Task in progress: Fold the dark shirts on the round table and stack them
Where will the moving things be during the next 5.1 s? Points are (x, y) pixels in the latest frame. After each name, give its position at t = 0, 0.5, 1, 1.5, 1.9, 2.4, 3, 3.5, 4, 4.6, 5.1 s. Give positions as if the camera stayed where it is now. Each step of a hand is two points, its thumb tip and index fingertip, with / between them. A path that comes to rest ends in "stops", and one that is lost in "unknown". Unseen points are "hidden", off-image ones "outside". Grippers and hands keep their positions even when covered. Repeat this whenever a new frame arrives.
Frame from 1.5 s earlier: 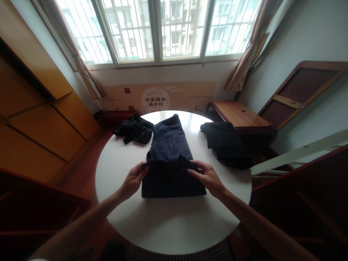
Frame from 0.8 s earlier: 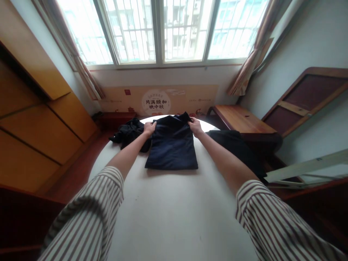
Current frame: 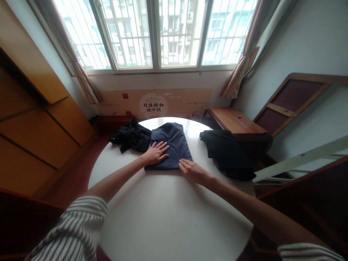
navy blue shirt: (171, 148) (174, 180) (175, 179) (175, 179) (175, 179) (175, 179) (176, 180) (176, 181) (182, 180) (199, 196) (173, 161)
left hand: (168, 155)/(170, 147) (186, 168)/(190, 159) (179, 142)/(181, 137) (180, 143)/(181, 138) (180, 143)/(181, 138) (181, 141)/(182, 135) (153, 165)/(150, 163) (160, 167)/(154, 153) (157, 170)/(153, 149) (154, 149)/(149, 134) (160, 149)/(156, 146)
right hand: (183, 168)/(177, 166) (194, 211)/(185, 201) (189, 204)/(191, 204) (153, 208)/(143, 190) (155, 175)/(150, 170) (156, 247)/(140, 221) (190, 158)/(192, 159) (186, 170)/(187, 160) (199, 163)/(195, 146) (211, 146)/(209, 132) (184, 149)/(188, 140)

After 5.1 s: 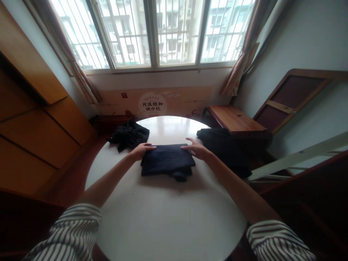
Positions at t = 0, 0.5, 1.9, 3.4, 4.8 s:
navy blue shirt: (168, 160) (166, 163) (172, 175) (171, 177) (223, 145)
left hand: (157, 148)/(153, 145) (156, 150)/(151, 146) (170, 175)/(172, 165) (169, 168)/(170, 165) (225, 153)/(223, 155)
right hand: (180, 148)/(185, 139) (182, 156)/(186, 147) (174, 165)/(170, 153) (186, 170)/(194, 170) unknown

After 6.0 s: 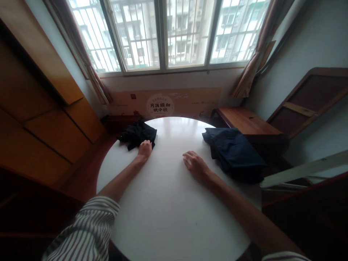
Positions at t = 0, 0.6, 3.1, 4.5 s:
black polo shirt: (138, 135) (169, 166) (161, 147) (155, 162)
left hand: (152, 144)/(152, 146) (161, 153)/(156, 143) (138, 92)/(135, 95) (132, 170)/(130, 160)
right hand: (184, 160)/(182, 158) (186, 162)/(183, 162) (183, 97)/(184, 99) (176, 186)/(172, 187)

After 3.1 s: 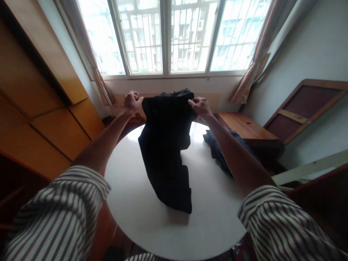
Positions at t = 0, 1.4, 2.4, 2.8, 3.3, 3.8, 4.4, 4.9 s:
black polo shirt: (166, 145) (159, 159) (161, 169) (164, 169) (166, 172) stops
left hand: (147, 95)/(144, 97) (137, 166)/(135, 157) (137, 176)/(135, 166) (132, 180)/(133, 175) (127, 184)/(129, 181) (152, 148)/(150, 143) (151, 146)/(149, 143) (147, 138)/(150, 136)
right hand: (187, 100)/(188, 102) (179, 181)/(175, 182) (185, 176)/(183, 174) (200, 189)/(196, 171) (224, 181)/(227, 182) (190, 168)/(194, 155) (198, 183)/(197, 174) (195, 174)/(193, 170)

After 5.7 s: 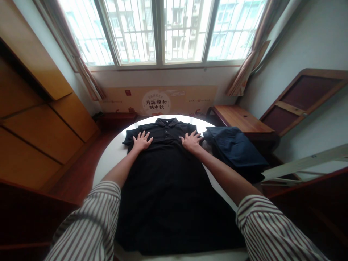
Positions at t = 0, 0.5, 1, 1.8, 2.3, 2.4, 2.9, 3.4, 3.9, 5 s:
right hand: (181, 138)/(187, 134) (188, 128)/(193, 123) (191, 121)/(189, 119) (221, 249)/(206, 240) (218, 229)/(210, 220) (227, 230)/(212, 222) (255, 239)/(229, 225) outside/(236, 240) (171, 142)/(171, 136) (173, 157)/(172, 147)

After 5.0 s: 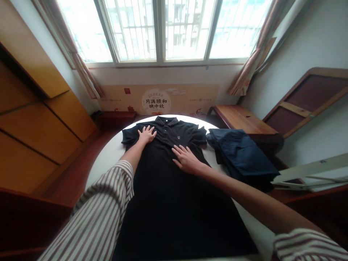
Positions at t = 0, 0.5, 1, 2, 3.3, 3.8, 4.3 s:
left hand: (156, 132)/(154, 127) (143, 246)/(154, 226) (128, 243)/(130, 244) (132, 134)/(129, 130) unknown
right hand: (173, 162)/(171, 150) (232, 254)/(215, 236) (220, 251)/(218, 250) (152, 155)/(155, 145) outside/(96, 256) stops

